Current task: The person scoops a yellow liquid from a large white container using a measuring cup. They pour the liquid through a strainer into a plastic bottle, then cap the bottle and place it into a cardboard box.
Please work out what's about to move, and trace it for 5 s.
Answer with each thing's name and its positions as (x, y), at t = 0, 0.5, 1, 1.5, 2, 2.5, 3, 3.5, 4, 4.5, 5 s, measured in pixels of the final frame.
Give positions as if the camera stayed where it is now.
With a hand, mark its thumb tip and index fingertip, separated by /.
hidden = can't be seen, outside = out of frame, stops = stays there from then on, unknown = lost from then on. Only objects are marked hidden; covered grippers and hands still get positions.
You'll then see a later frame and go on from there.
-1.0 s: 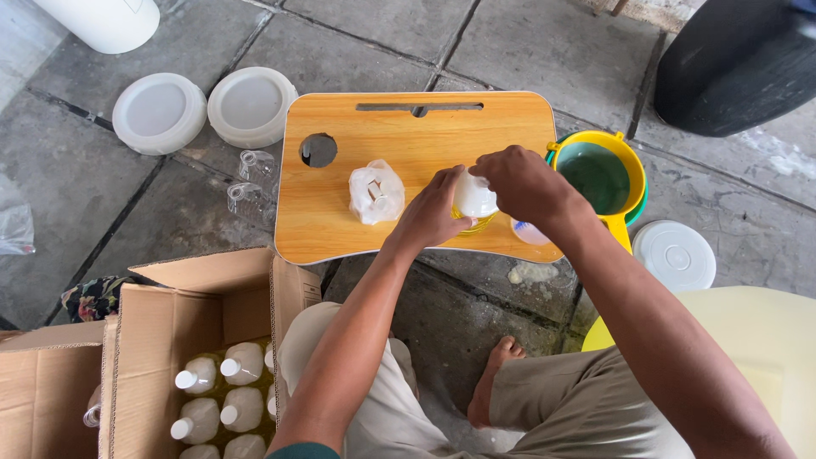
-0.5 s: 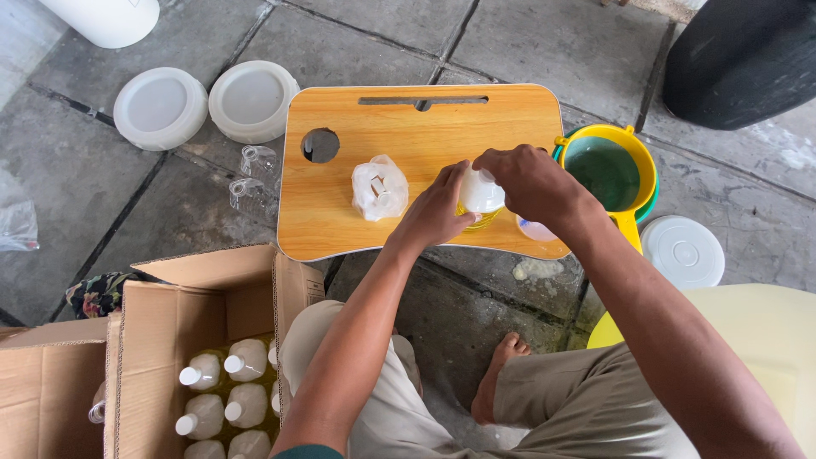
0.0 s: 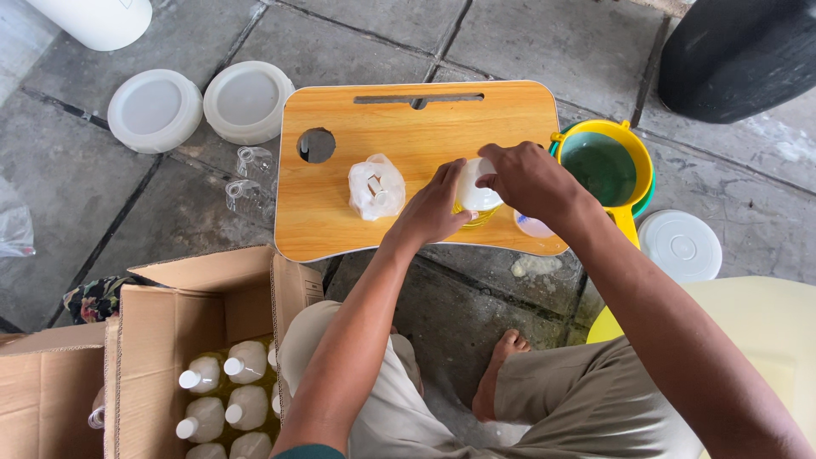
capped plastic bottle of yellow liquid: (477, 191) (479, 195) (474, 195) (475, 192) (475, 190) (470, 201) (467, 199) (468, 196) (467, 189) (455, 192) (240, 267)
left hand: (469, 216)/(465, 163) (469, 218)/(465, 162) (468, 217)/(465, 163) (469, 217)/(463, 165) (471, 217)/(464, 164) (484, 223)/(466, 166) (489, 217)/(469, 167) (484, 211)/(464, 165) (486, 217)/(461, 162) (446, 241)/(411, 170) (313, 361)/(277, 343)
right hand: (491, 178)/(484, 165) (498, 185)/(484, 178) (473, 175)/(502, 175) (467, 171)/(510, 170) (480, 178)/(496, 172) (469, 180)/(474, 167) (472, 166)/(488, 168) (480, 157)/(488, 162) (477, 157)/(486, 166) (445, 165)/(462, 168) (224, 225)/(238, 220)

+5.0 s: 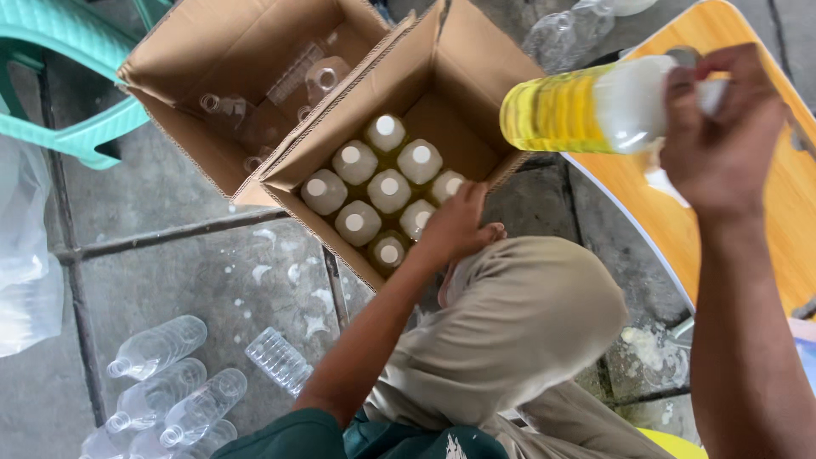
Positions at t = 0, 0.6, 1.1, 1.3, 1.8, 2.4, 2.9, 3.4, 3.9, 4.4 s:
capped plastic bottle of yellow liquid: (599, 108) (487, 143) (483, 162) (481, 162) (479, 160) (480, 149) (493, 154) stops
left hand: (507, 231)/(486, 184) (494, 206)/(483, 201) (490, 206)/(479, 206) (487, 209)/(479, 207) (489, 210)/(482, 207) (492, 208)/(483, 209) (493, 214)/(490, 218) (541, 125)/(527, 113) (547, 62)/(533, 80) (539, 70)/(527, 85)
right hand: (695, 66)/(702, 76) (480, 135)/(492, 127) (481, 159)/(491, 145) (480, 161)/(488, 148) (483, 162)/(488, 144) (481, 156)/(489, 129) (522, 157)/(527, 164) (577, 99)/(584, 99) (553, 40)/(558, 28) (570, 30)/(574, 31)

